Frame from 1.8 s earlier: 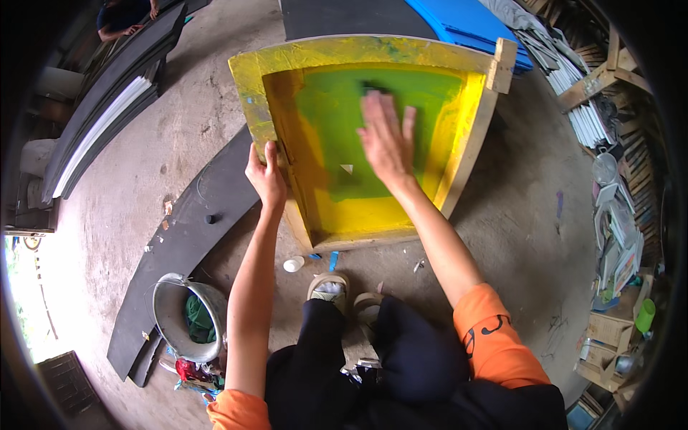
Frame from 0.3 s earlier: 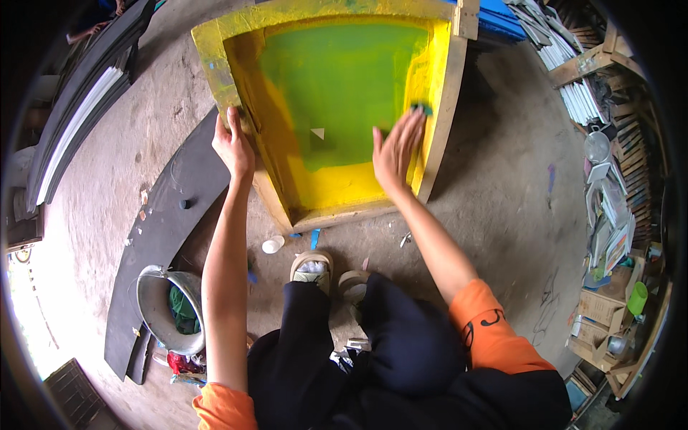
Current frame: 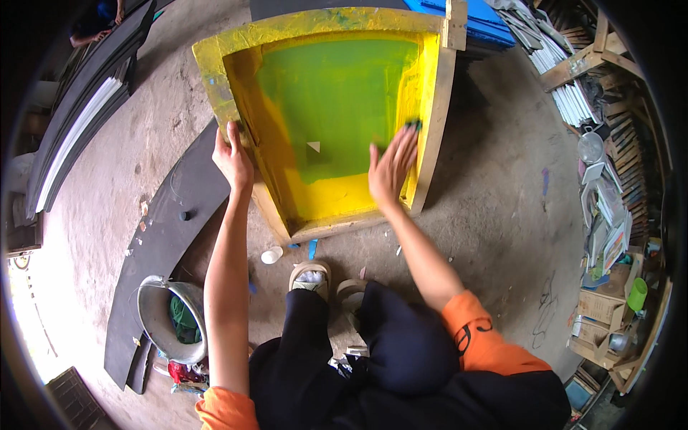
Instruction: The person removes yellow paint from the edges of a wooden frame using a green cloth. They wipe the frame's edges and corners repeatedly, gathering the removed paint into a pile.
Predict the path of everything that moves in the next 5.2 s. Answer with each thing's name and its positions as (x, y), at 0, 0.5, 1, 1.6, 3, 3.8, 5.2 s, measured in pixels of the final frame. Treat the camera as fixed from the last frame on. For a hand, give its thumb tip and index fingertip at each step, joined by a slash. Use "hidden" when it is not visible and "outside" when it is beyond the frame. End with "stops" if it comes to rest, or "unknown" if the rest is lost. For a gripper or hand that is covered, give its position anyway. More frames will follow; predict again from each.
wooden screen printing frame: (335, 120) (336, 122) (344, 120) (350, 121) (355, 109) (358, 120) (316, 125)
small green cloth: (414, 127) (416, 116) (396, 197) (332, 211) (297, 189) (316, 212) (405, 235)
left hand: (231, 121)/(235, 125) (233, 123)/(238, 129) (228, 120)/(236, 126) (232, 129)/(238, 124) (236, 228)/(241, 221) (279, 220)/(270, 198) (391, 204)/(399, 198)
right hand: (373, 145)/(406, 128) (375, 130)/(411, 116) (386, 208)/(394, 200) (343, 204)/(344, 202) (320, 199)/(301, 195) (334, 227)/(318, 220) (399, 211)/(418, 197)

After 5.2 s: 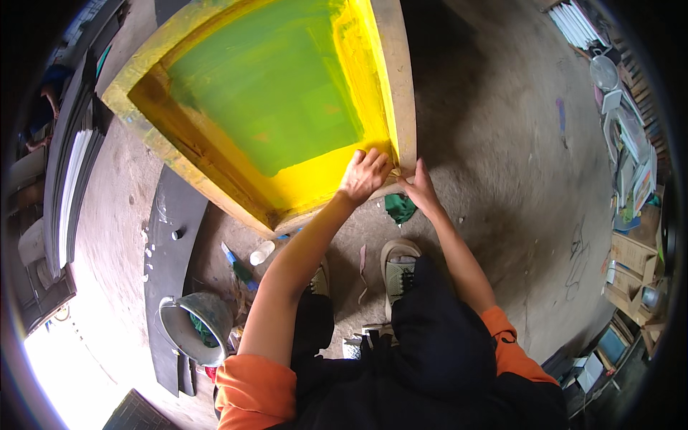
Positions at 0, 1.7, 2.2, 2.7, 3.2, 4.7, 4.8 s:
yellow paint-covered tape strip: (371, 175) (377, 179) (377, 171) (381, 172) (378, 176) (358, 180) (356, 178)
left hand: (381, 174)/(389, 165) (387, 182)/(390, 173) (388, 176)/(395, 167) (396, 178)/(395, 169) (383, 180)/(383, 174) (368, 180)/(350, 167) (361, 181)/(346, 171)
right hand: (395, 178)/(416, 156) (399, 177)/(417, 154) (401, 170)/(422, 150) (395, 171)/(422, 144) (396, 172)/(422, 145) (381, 201)/(386, 179) (377, 207)/(379, 187)

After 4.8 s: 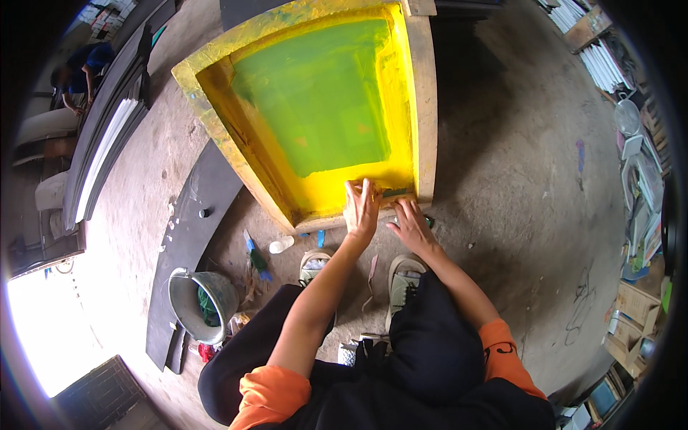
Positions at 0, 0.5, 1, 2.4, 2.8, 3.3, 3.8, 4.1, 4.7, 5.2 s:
wooden screen printing frame: (320, 113) (320, 115) (320, 113) (321, 113) (325, 114) (332, 108) (348, 106) stops
yellow paint-covered tape strip: (376, 193) (378, 191) (365, 181) (369, 194) (373, 193) (348, 202) (343, 211) (344, 210) (338, 208) (361, 201)
left hand: (380, 197)/(368, 186) (380, 199)/(376, 197) (367, 193)/(368, 185) (362, 207)/(351, 205) (360, 207)/(353, 205) (331, 210)/(326, 206) (334, 231)/(331, 223) (337, 226)/(335, 223) (313, 214)/(305, 214) (249, 183)/(272, 179)
right hand: (391, 223)/(395, 204) (388, 212)/(388, 200) (385, 213)/(384, 201) (376, 209)/(388, 191) (390, 211)/(400, 198) (371, 190)/(365, 180) (364, 202)/(361, 198) (361, 204)/(362, 200) (370, 219)/(363, 194) (366, 211)/(365, 201)

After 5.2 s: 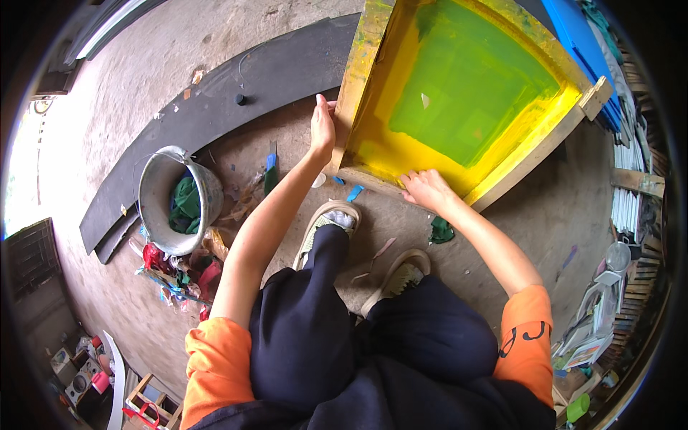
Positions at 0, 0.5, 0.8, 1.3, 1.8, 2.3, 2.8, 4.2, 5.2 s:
yellow paint-covered tape strip: (409, 181) (438, 195) stops
yellow paint-covered tape strip: hidden hidden hidden (354, 151) (358, 150) (360, 151) (360, 151) (359, 153) (376, 165)
left hand: (318, 96)/(337, 106) (321, 97)/(343, 105) (319, 98)/(336, 108) (317, 99)/(339, 111) (321, 100)/(345, 116) (319, 100)/(343, 118) (321, 100)/(342, 119) (317, 101)/(338, 121) (323, 111)/(343, 124)
right hand: (406, 192)/(412, 182) (375, 174)/(381, 169) (354, 168)/(356, 159) (341, 168)/(347, 164) (349, 163)/(352, 162) (352, 163)/(356, 158) (353, 163)/(356, 158) (352, 165)/(360, 164) (401, 161)/(400, 166)

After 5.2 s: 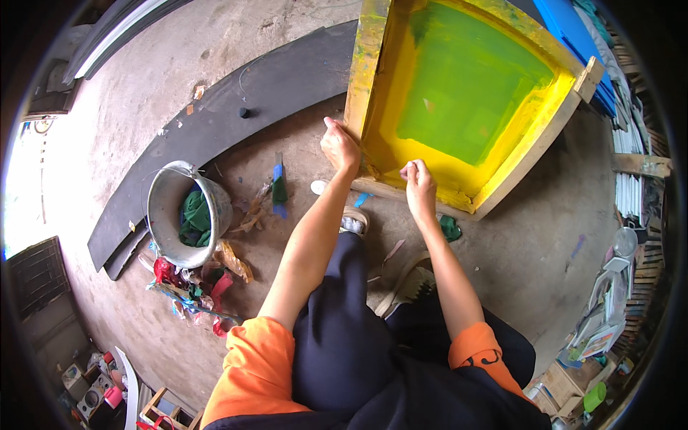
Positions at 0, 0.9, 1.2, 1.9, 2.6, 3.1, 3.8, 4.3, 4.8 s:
yellow paint-covered tape strip: (382, 170) (369, 141) (385, 153) (377, 136) (376, 127) (377, 130) (374, 159) (389, 156) (391, 157)
left hand: (326, 119)/(347, 131) (345, 86)/(352, 102) (340, 91)/(348, 109) (346, 90)/(353, 106) (344, 92)/(353, 103) (341, 92)/(351, 107) (344, 91)/(354, 106) (348, 92)/(356, 107) (349, 95)/(357, 108)
right hand: (406, 164)/(405, 169) (365, 156)/(372, 159) (394, 157)/(398, 162) (374, 150)/(391, 129) (374, 138)/(383, 130) (378, 136)/(382, 132) (366, 171)/(381, 158) (394, 162)/(389, 166) (398, 160)/(394, 165)

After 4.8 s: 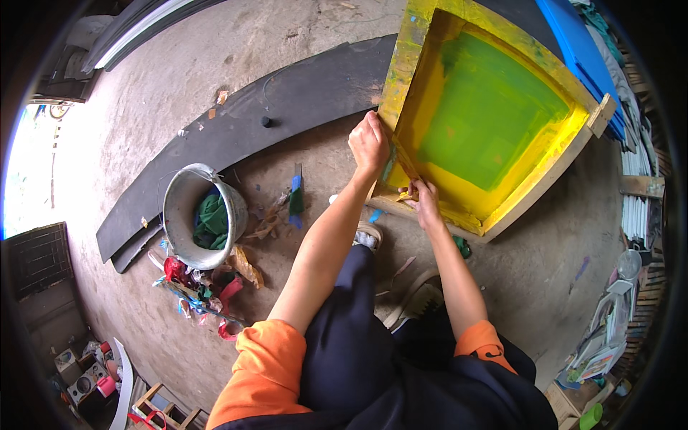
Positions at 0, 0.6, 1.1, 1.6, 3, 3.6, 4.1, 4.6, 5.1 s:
wooden screen printing frame: (482, 120) (487, 117) (485, 121) (490, 118) (490, 116) (488, 116) (483, 120) (481, 134) (484, 139)
yellow paint-covered tape strip: (407, 175) (399, 162) (399, 162) (409, 161) (398, 154) stops
left hand: (372, 113)/(378, 126) (373, 113)/(378, 122) (373, 93)/(378, 112) (379, 92)/(382, 113) (373, 93)/(377, 111) (360, 99)/(369, 111) (362, 104)/(372, 115) (364, 107)/(373, 114) (379, 89)/(376, 98)
right hand: (414, 179)/(410, 183) (387, 160)/(401, 171) (400, 159)/(405, 173) (410, 159)/(410, 156) (390, 167)/(403, 165) (396, 164)/(411, 146) (407, 162)/(407, 168) (404, 160)/(407, 161) (394, 158)/(403, 165)

